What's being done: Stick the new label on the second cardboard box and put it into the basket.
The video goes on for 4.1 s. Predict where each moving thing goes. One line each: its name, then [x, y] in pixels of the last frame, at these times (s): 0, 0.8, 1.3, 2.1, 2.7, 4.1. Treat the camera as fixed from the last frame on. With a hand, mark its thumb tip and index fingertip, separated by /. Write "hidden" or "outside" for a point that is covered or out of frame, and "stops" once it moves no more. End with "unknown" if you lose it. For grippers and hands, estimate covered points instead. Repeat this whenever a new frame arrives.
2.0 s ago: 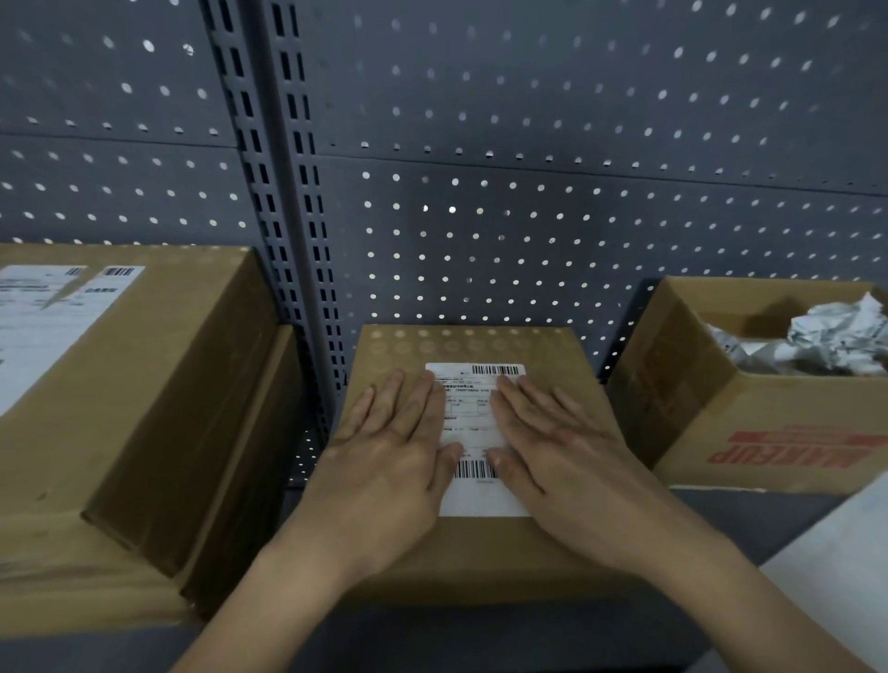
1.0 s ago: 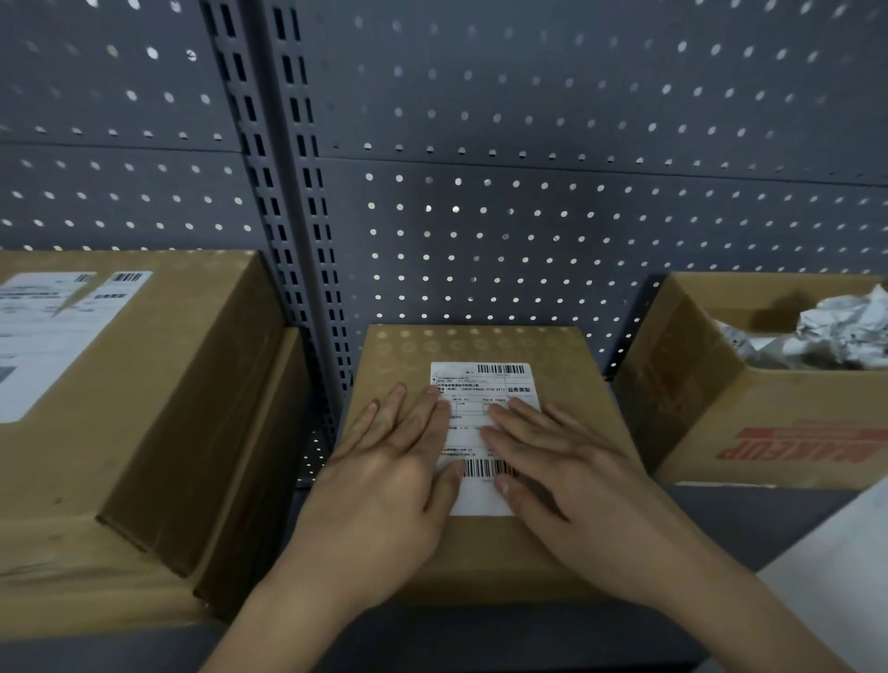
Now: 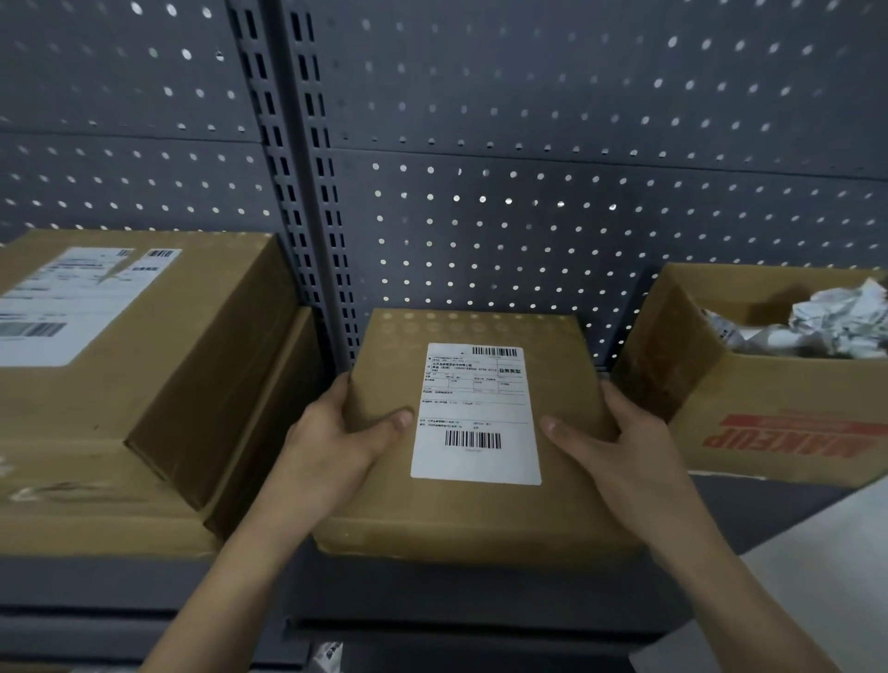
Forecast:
cardboard box with intact shipping label: [476, 433] [537, 655] outside outside outside outside
left hand: [410, 407]/[366, 365] [439, 573]/[424, 455] outside outside outside outside
right hand: [545, 418]/[560, 389] outside unknown

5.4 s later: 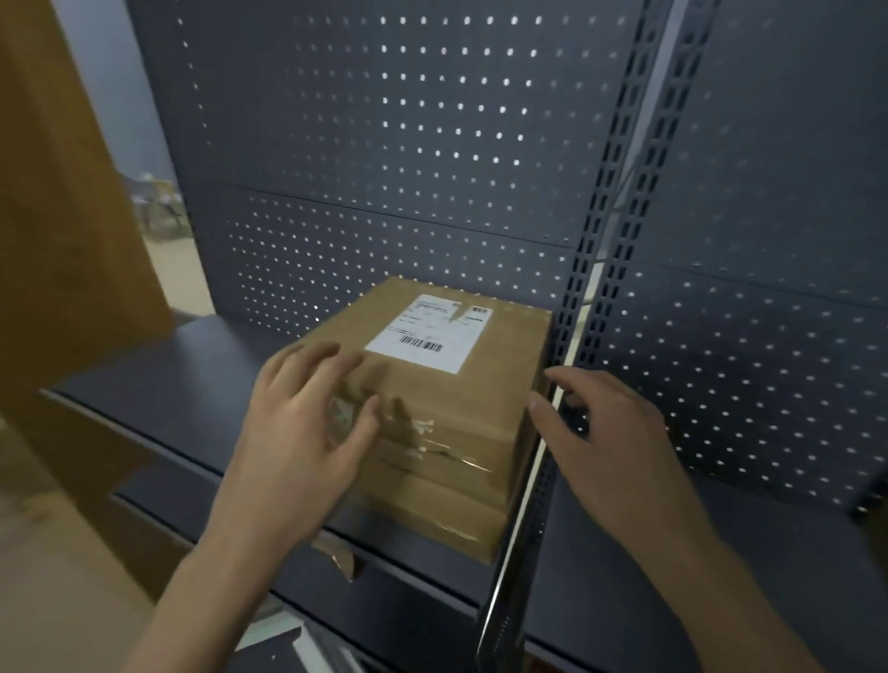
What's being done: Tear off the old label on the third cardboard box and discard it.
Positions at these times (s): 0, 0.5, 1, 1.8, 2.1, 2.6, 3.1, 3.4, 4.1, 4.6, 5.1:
cardboard box with torn label and sticker residue: [423, 368] [413, 360] [409, 362] [687, 468] [773, 532] [734, 552] stops
left hand: [376, 399]/[364, 361] [337, 341]/[327, 312] [344, 350]/[335, 335] [588, 443]/[545, 393] [668, 496]/[617, 439] [656, 519]/[602, 477] [703, 454]/[672, 428] [694, 453]/[662, 423] [672, 441]/[672, 416] stops
right hand: [531, 394]/[538, 363] [490, 352]/[527, 318] [501, 363]/[507, 327] [809, 463]/[816, 406] outside [835, 546]/[850, 477] [776, 450]/[758, 451] [751, 440]/[740, 447] [745, 444]/[721, 444] [759, 441]/[745, 448] [760, 457]/[737, 452]

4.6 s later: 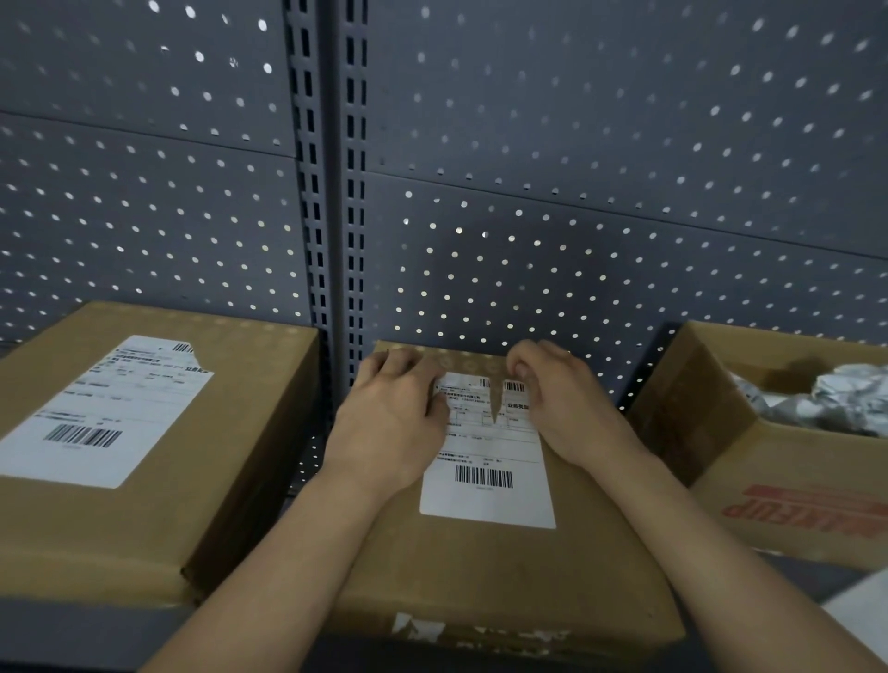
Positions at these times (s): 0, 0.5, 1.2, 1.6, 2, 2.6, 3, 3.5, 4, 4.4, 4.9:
torn white label scraps: [515, 394] [515, 394] [515, 394] [517, 395] [519, 402] [529, 398] [572, 371] [571, 363] [586, 432] hidden hidden
right hand: [528, 370]/[516, 381] [531, 386]/[510, 386] [508, 366]/[507, 380] [517, 368]/[513, 381] [510, 379]/[501, 381] [522, 374]/[517, 387] [528, 351]/[546, 359] [555, 356]/[531, 346] [547, 405]/[530, 417] [505, 397]/[494, 398] [511, 400]/[501, 411]

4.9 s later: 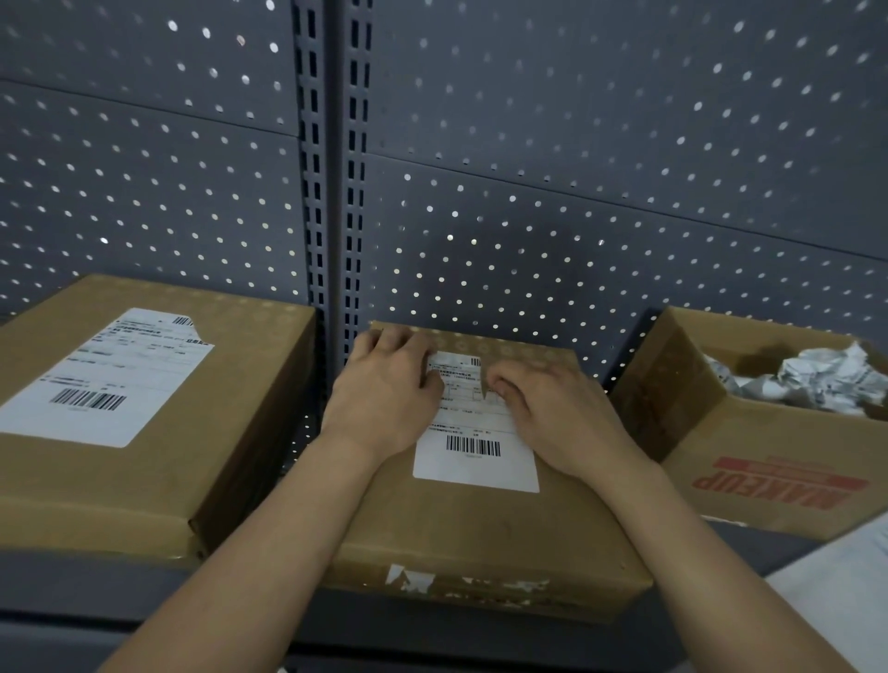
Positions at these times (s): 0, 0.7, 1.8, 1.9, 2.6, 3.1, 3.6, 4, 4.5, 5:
left hand: [433, 366]/[432, 338] [434, 367]/[433, 338] [432, 366]/[433, 339] [431, 368]/[433, 339] [425, 368]/[424, 333] [421, 366]/[421, 328] [422, 364]/[422, 330] [420, 366]/[420, 331] stops
right hand: [501, 377]/[491, 388] [503, 386]/[488, 393] [498, 382]/[486, 388] [500, 387]/[484, 387] [489, 385]/[484, 386] [501, 379]/[496, 385] [492, 389]/[485, 385] [505, 385]/[503, 395] [505, 402]/[484, 356] [514, 394]/[507, 409]

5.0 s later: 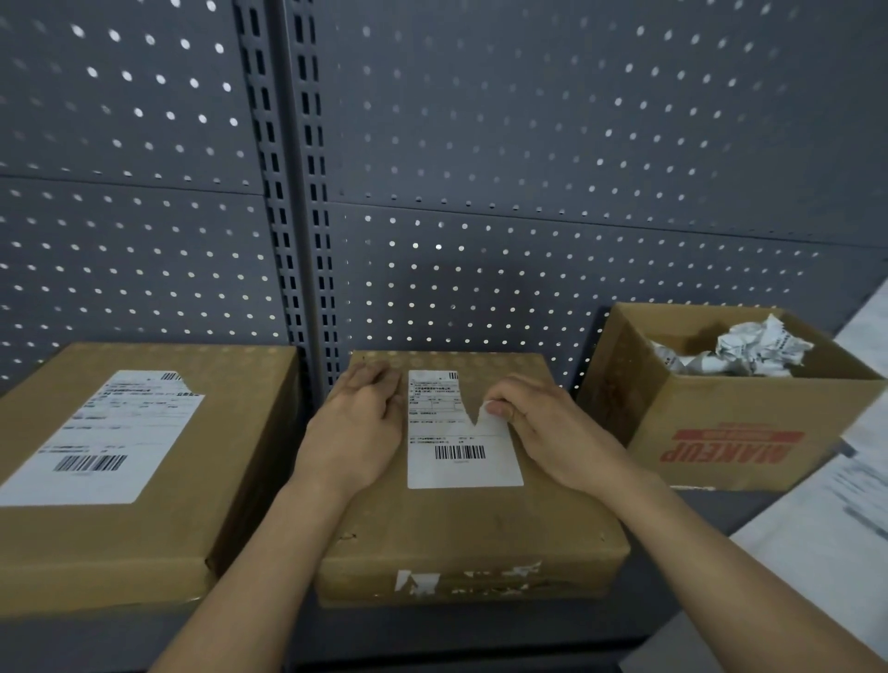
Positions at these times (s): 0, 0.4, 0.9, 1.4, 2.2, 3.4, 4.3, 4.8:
torn white label scraps: [493, 413] [495, 425] [506, 431] [501, 435] [549, 430] hidden hidden hidden
right hand: [489, 400]/[485, 415] [489, 399]/[489, 418] [512, 407]/[493, 402] [460, 448]/[451, 390] [499, 421]/[534, 438] [465, 359]/[458, 366] [474, 362]/[459, 359] [471, 359]/[459, 358]

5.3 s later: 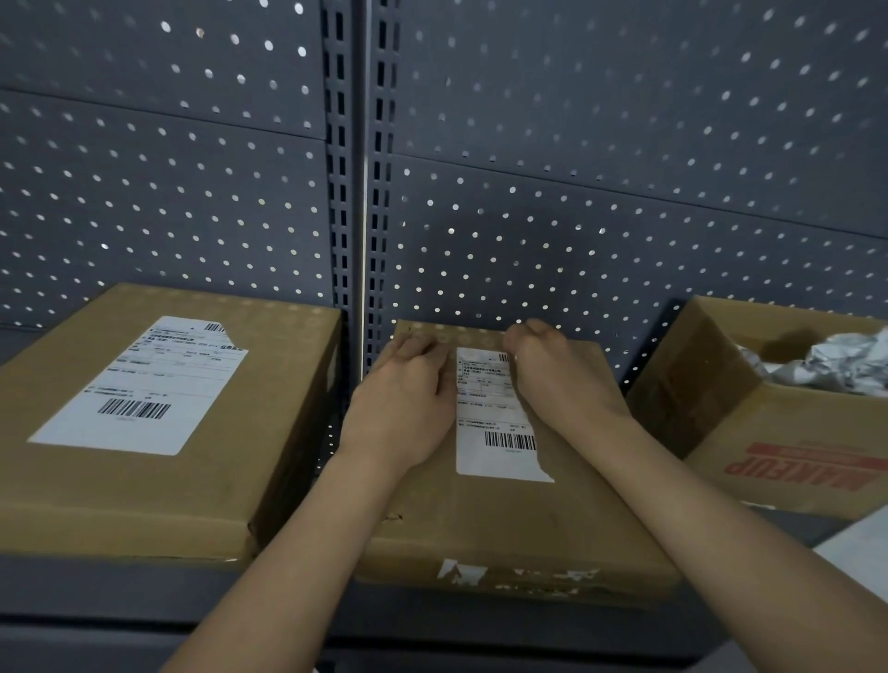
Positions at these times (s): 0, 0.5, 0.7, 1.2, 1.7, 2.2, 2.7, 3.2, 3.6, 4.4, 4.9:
right hand: [531, 345]/[514, 340] [542, 346]/[522, 344] [532, 345]/[514, 338] [530, 345]/[513, 336] [541, 340]/[523, 343] [523, 343]/[506, 338] [508, 340]/[510, 340] [521, 336]/[514, 339] [520, 340]/[516, 339] [507, 343]/[506, 345] [510, 332]/[505, 327]

